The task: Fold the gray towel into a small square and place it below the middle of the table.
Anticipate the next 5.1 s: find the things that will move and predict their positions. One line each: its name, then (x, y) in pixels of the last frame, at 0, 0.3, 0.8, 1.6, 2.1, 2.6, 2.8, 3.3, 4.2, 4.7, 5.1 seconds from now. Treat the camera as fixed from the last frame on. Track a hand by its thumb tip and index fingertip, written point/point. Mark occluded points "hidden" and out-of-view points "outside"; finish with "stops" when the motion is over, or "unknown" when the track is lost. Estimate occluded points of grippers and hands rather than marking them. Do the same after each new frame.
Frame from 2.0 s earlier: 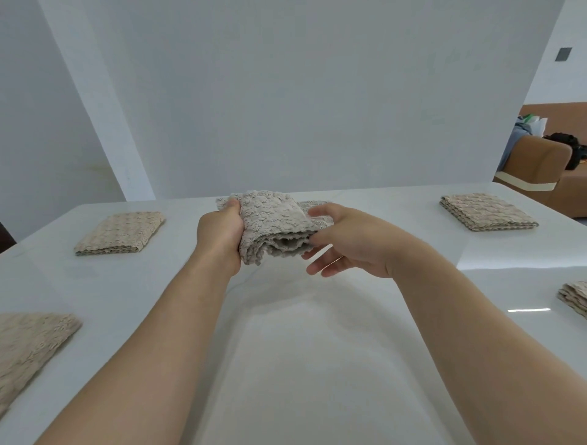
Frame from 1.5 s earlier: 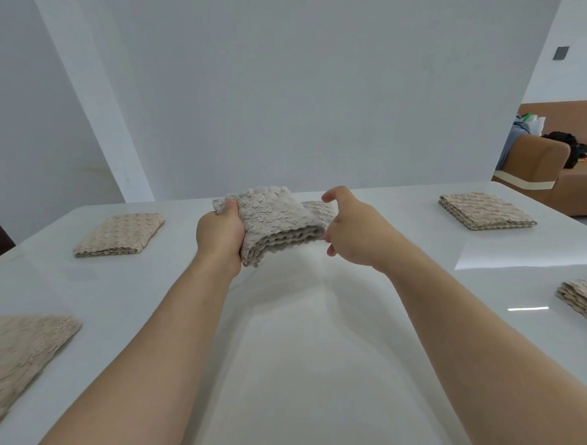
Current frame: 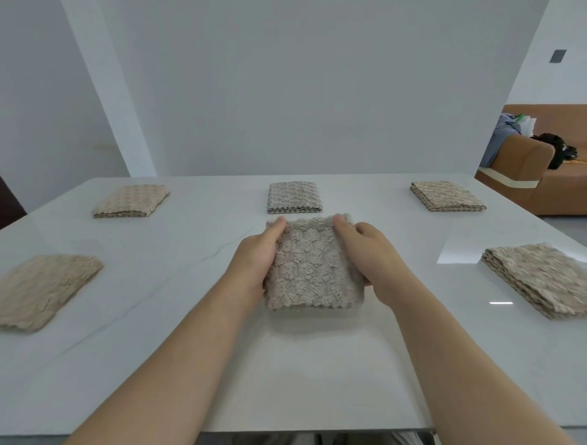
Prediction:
gray textured towel: (312, 263) (314, 280) (306, 277) (310, 279) (308, 281) (306, 275) (308, 282) (307, 264) (309, 270) (305, 272) (308, 278)
left hand: (288, 219)/(295, 240) (274, 226)/(279, 251) (271, 237)/(259, 250) (303, 258)/(299, 242) (301, 267)/(295, 247) (275, 243)/(277, 248) (277, 252)/(276, 255) (293, 261)/(286, 255) (298, 275)/(299, 253) (288, 293)/(285, 243) (272, 317)/(286, 246)
right hand: (338, 212)/(336, 236) (344, 226)/(339, 257) (330, 247)/(344, 244) (314, 262)/(318, 241) (318, 269)/(325, 246) (332, 237)/(329, 243) (329, 250)/(331, 255) (317, 252)/(330, 250) (321, 283)/(323, 257) (324, 297)/(322, 247) (334, 315)/(325, 250)

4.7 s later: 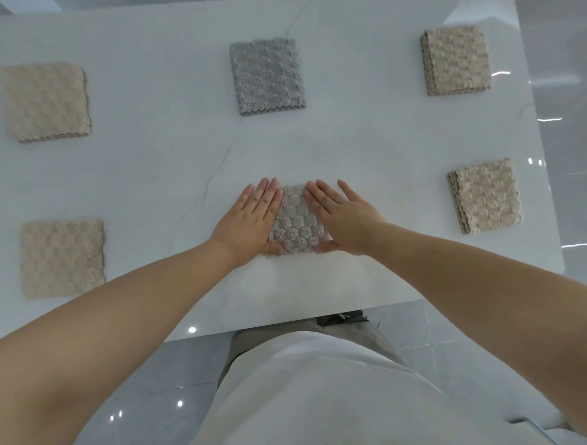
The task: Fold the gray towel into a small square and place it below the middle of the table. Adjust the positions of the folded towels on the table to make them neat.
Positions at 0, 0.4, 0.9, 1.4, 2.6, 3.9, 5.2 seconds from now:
beige textured towel: (485, 195) (485, 195) (485, 195) (481, 197) (469, 201) (474, 202) (485, 202)
left hand: (286, 245)/(274, 186) (275, 259)/(275, 186) (390, 259)/(397, 200) (466, 168)/(446, 164) (476, 227)/(473, 235) (500, 230)/(479, 168) (499, 183)/(472, 162)
right hand: (313, 245)/(310, 188) (319, 254)/(312, 190) (411, 226)/(419, 184) (522, 162)/(509, 149) (507, 220)/(510, 213) (494, 223)/(494, 167) (549, 163)/(529, 139)

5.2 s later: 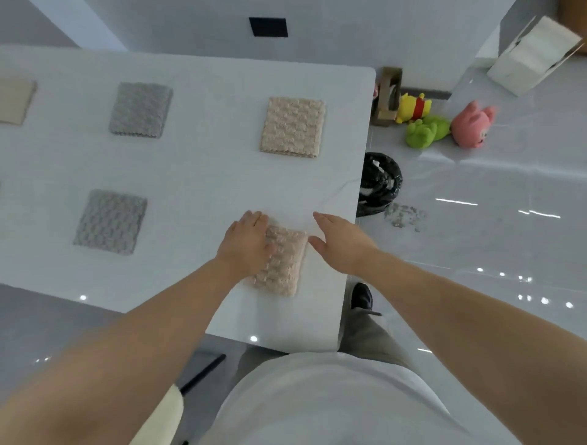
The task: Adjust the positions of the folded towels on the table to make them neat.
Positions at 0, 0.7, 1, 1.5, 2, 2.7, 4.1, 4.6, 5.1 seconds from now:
beige textured towel: (280, 260) (284, 261) (284, 261) (284, 261) (284, 261) (284, 261) (284, 261) (272, 257) (265, 253)
left hand: (271, 242)/(263, 217) (291, 175)/(285, 172) (271, 144)/(258, 145) (268, 140)/(264, 139) (268, 113)/(257, 105) (274, 97)/(272, 91) (250, 153)/(256, 147) (237, 277)/(244, 261) (241, 302)/(250, 278)
right hand: (312, 236)/(318, 210) (337, 174)/(338, 178) (325, 123)/(329, 124) (312, 146)/(320, 153) (321, 99)/(337, 106) (322, 100)/(325, 105) (301, 141)/(302, 136) (291, 237)/(286, 232) (277, 273)/(274, 265)

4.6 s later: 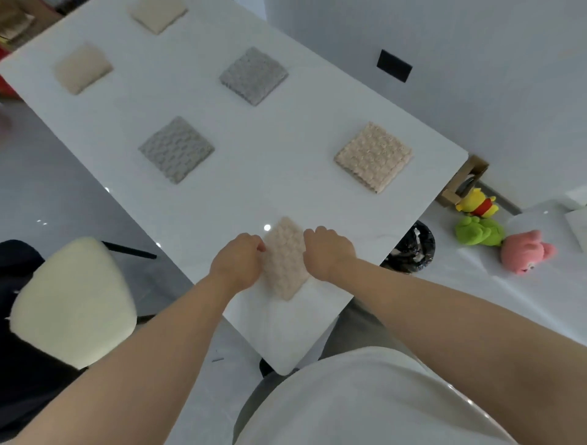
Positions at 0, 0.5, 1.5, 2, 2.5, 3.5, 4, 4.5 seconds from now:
beige textured towel: (286, 258) (282, 251) (273, 244) stops
gray textured towel: (254, 75) (254, 75) (254, 75) (254, 75) (254, 75) (249, 65) (259, 87) (254, 75)
left hand: (250, 256)/(262, 246) (239, 279)/(258, 263) (166, 188)/(177, 193) (165, 117)/(170, 121) (204, 73)/(208, 71) (232, 59)/(230, 69) (254, 55)/(256, 57) (248, 59)/(260, 50)
right hand: (314, 251)/(312, 244) (284, 274)/(285, 265) (206, 229)/(207, 227) (199, 159)/(200, 162) (230, 97)/(233, 99) (241, 68)/(249, 79) (275, 69)/(283, 73) (260, 65)/(274, 63)

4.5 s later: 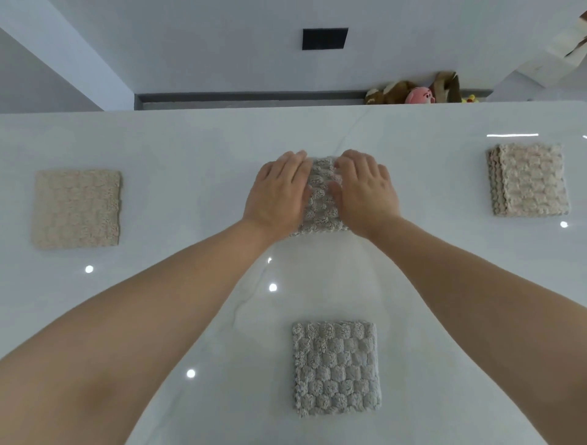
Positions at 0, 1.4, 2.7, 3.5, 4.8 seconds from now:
beige textured towel: (53, 367) (53, 367) (84, 381) (66, 384) (72, 393)
left hand: (307, 185)/(306, 160) (161, 339)/(153, 308) (33, 353)/(41, 349) outside/(23, 436) (45, 428)/(44, 352)
right hand: (334, 181)/(341, 163) (215, 321)/(205, 309) (104, 359)/(109, 355) outside/(64, 433) (87, 428)/(89, 363)

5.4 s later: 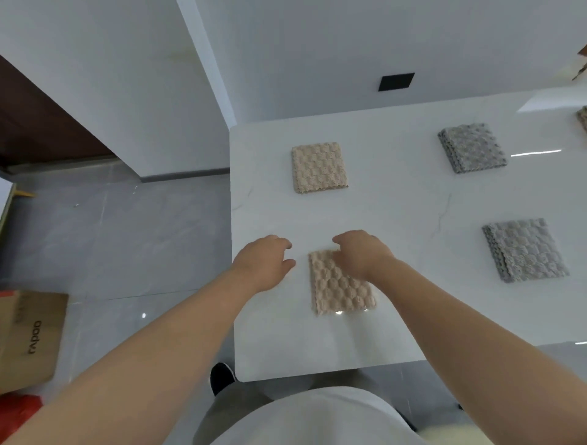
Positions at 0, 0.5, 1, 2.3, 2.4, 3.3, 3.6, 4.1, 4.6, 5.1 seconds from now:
left hand: (292, 258)/(288, 242) (163, 270)/(172, 261) (216, 209)/(224, 208) (349, 152)/(351, 156) (348, 154)/(348, 157) (339, 151)/(344, 148) (341, 139)/(344, 140) (338, 144)/(336, 142) (303, 155)/(306, 152) (296, 155)/(308, 145)
right hand: (342, 252)/(341, 250) (244, 262)/(254, 266) (272, 220)/(272, 218) (305, 181)/(303, 179) (307, 180)/(305, 180) (308, 181)/(312, 195) (343, 171)/(354, 176) (342, 172)/(347, 182) (296, 186)/(303, 179) (294, 187)/(297, 179)

